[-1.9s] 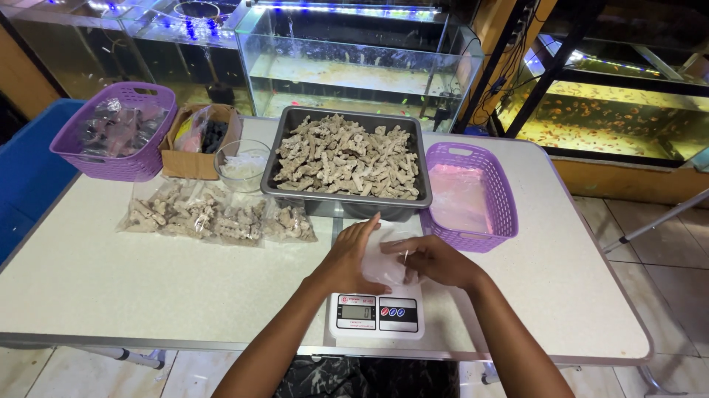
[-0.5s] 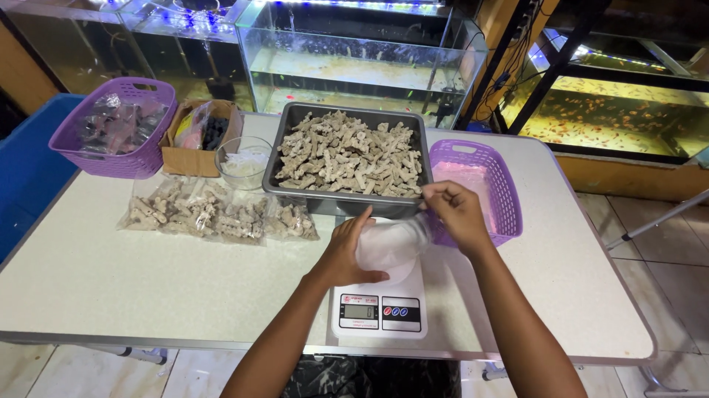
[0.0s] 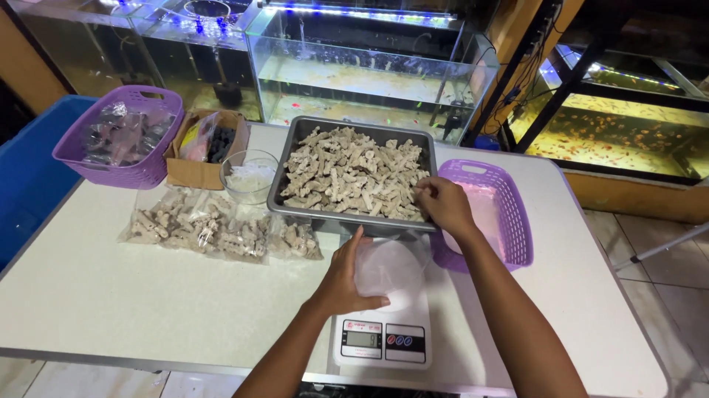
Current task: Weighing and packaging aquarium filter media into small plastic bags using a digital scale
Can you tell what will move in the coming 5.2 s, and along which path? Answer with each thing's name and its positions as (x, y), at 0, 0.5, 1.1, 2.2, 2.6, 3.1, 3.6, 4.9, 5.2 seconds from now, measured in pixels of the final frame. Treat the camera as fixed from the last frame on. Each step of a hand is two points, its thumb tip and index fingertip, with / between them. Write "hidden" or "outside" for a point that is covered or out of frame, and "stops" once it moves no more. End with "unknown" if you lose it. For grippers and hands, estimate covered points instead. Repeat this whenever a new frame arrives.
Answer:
small clear plastic bag: (388, 269) (391, 269) (387, 264) (378, 273) (383, 274) (379, 271) (387, 269) (396, 259) (397, 258)
slender beige coral stick: hidden (400, 181) (407, 174) hidden hidden hidden hidden (395, 266) (394, 266)
left hand: (386, 309)/(359, 231) (388, 308)/(354, 231) (388, 300)/(350, 227) (392, 302)/(356, 227) (394, 304)/(359, 228) (394, 300)/(362, 228) (390, 294)/(364, 230) (366, 262)/(370, 244) (366, 263)/(371, 253)
right hand: (416, 195)/(413, 190) (391, 177)/(398, 183) (416, 185)/(411, 176) (370, 252)/(366, 246) (370, 264)/(367, 256) (375, 272)/(371, 259) (393, 242)/(388, 229) (416, 269)/(423, 260) (420, 275)/(429, 265)

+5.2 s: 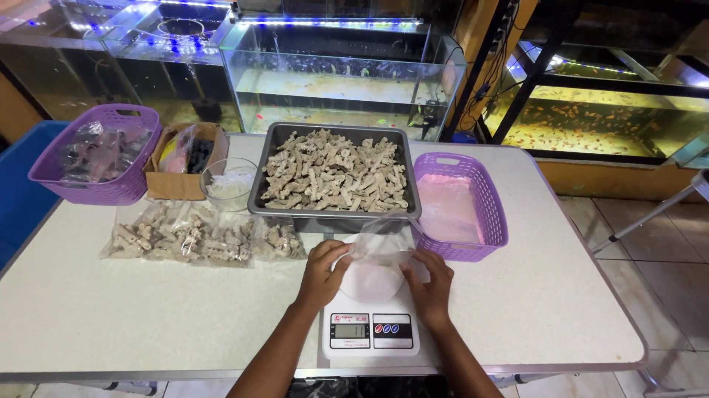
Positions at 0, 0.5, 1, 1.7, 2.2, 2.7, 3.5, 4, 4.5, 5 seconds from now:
right hand: (402, 265)/(409, 254) (402, 265)/(405, 263) (402, 263)/(402, 263) (400, 266)/(403, 266) (404, 272)/(404, 264) (403, 268)/(402, 265) (412, 269)/(414, 263) (427, 263)/(429, 257) (408, 197)/(406, 192) (401, 195)/(400, 190)

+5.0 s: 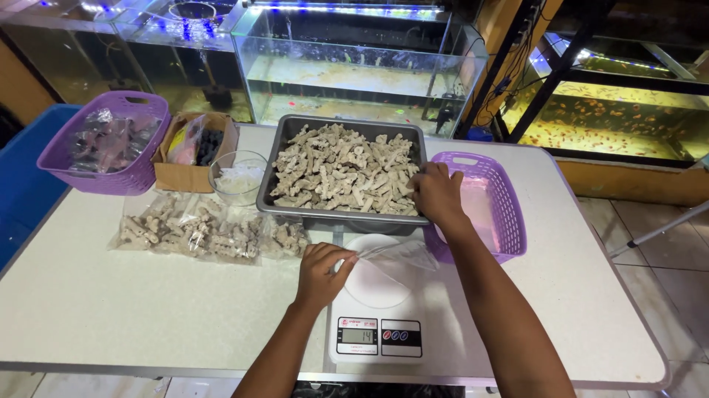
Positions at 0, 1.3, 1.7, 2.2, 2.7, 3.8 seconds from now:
small clear plastic bag: (395, 255) (383, 261) (389, 271) stops
right hand: (414, 196)/(413, 191) (400, 241)/(402, 240) (457, 258)/(457, 256) (440, 271)/(437, 271) (432, 268)/(430, 272) (409, 219)/(416, 217)

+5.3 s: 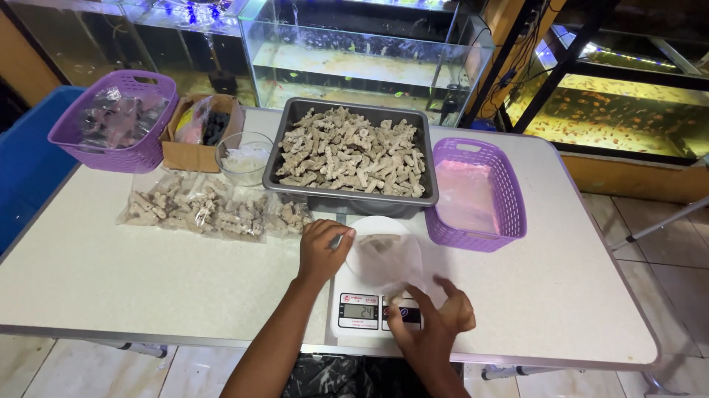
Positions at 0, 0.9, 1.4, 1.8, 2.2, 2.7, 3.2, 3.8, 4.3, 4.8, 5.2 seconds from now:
small clear plastic bag: (388, 256) (385, 252) (390, 254) (390, 249) (390, 250) (390, 252) (390, 253) (395, 235) (395, 229) (395, 228) (394, 221)
stubby knobbly coral chunk: (395, 298) (389, 271) (399, 267) (389, 259) (390, 260) (390, 260) (390, 260) hidden hidden hidden hidden
left hand: (352, 233)/(349, 235) (352, 233)/(350, 235) (354, 233)/(351, 235) (354, 231)/(352, 233) (353, 233)/(351, 236) (353, 233)/(350, 236) (383, 303)/(371, 263) (404, 278)/(387, 253) (399, 244)/(393, 234) (380, 231)/(382, 230) (368, 213)/(366, 212)
right hand: (395, 309)/(405, 287) (389, 281)/(395, 264) (402, 277)/(406, 270) (397, 257)/(402, 261) (418, 276)/(422, 275) (444, 284)/(441, 280) (415, 286)/(424, 269) (414, 234)/(416, 218) (409, 232)/(410, 213) (416, 227)/(417, 208) (427, 214)/(431, 198)

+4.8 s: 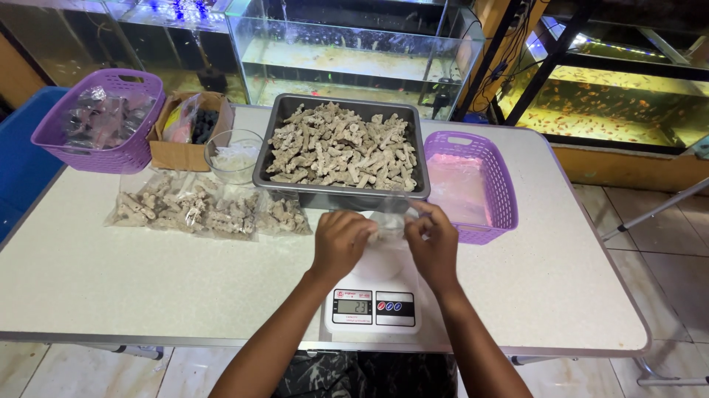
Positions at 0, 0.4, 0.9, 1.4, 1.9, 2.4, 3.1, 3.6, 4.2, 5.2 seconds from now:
small clear plastic bag: (388, 223) (387, 217) (384, 235) (382, 247) stops
left hand: (373, 227)/(374, 226) (360, 209)/(359, 208) (357, 233)/(358, 228) (344, 250)/(348, 235) (327, 234)/(340, 234) (328, 233)/(339, 233) (330, 232)/(340, 233) (332, 229)/(339, 233) (332, 211)/(333, 214) (334, 171)/(332, 175)
right hand: (408, 222)/(409, 203) (420, 209)/(423, 193) (397, 243)/(411, 220) (430, 282)/(423, 242) (432, 251)/(419, 248) (429, 248)/(418, 251) stops

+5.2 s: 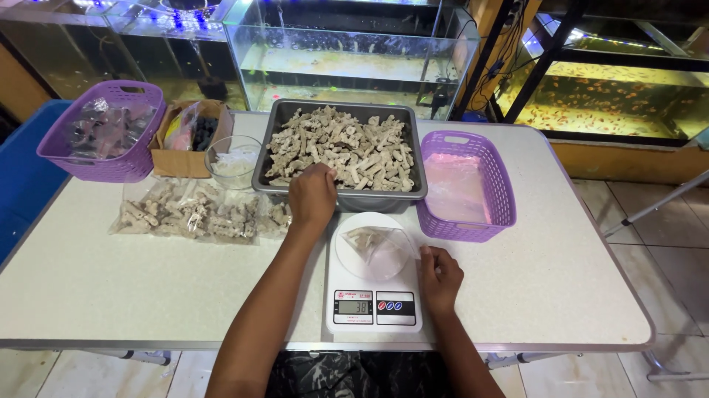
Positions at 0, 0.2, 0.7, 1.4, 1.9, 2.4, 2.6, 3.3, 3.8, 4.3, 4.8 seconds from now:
long knobbly coral branch: hidden hidden (338, 155) (339, 156) (357, 239) (391, 280) (396, 282) (401, 266) (386, 249) hidden hidden
left hand: (332, 173)/(330, 178) (334, 171)/(334, 176) (338, 162)/(338, 155) (330, 156)/(331, 150) (327, 244)/(326, 237) (357, 279)/(357, 271) (372, 285)/(365, 267) (377, 270)/(364, 252) (363, 260)/(363, 248) (362, 255)/(365, 247) (359, 256)/(363, 248)
right hand: (426, 248)/(420, 253) (426, 248)/(419, 253) (427, 248)/(420, 253) (429, 248)/(421, 252) (423, 281)/(427, 270) (411, 302)/(420, 282) (415, 299)/(423, 282) (416, 286)/(423, 276) (392, 266)/(383, 260) (381, 258)/(371, 253) (382, 257)/(376, 255)

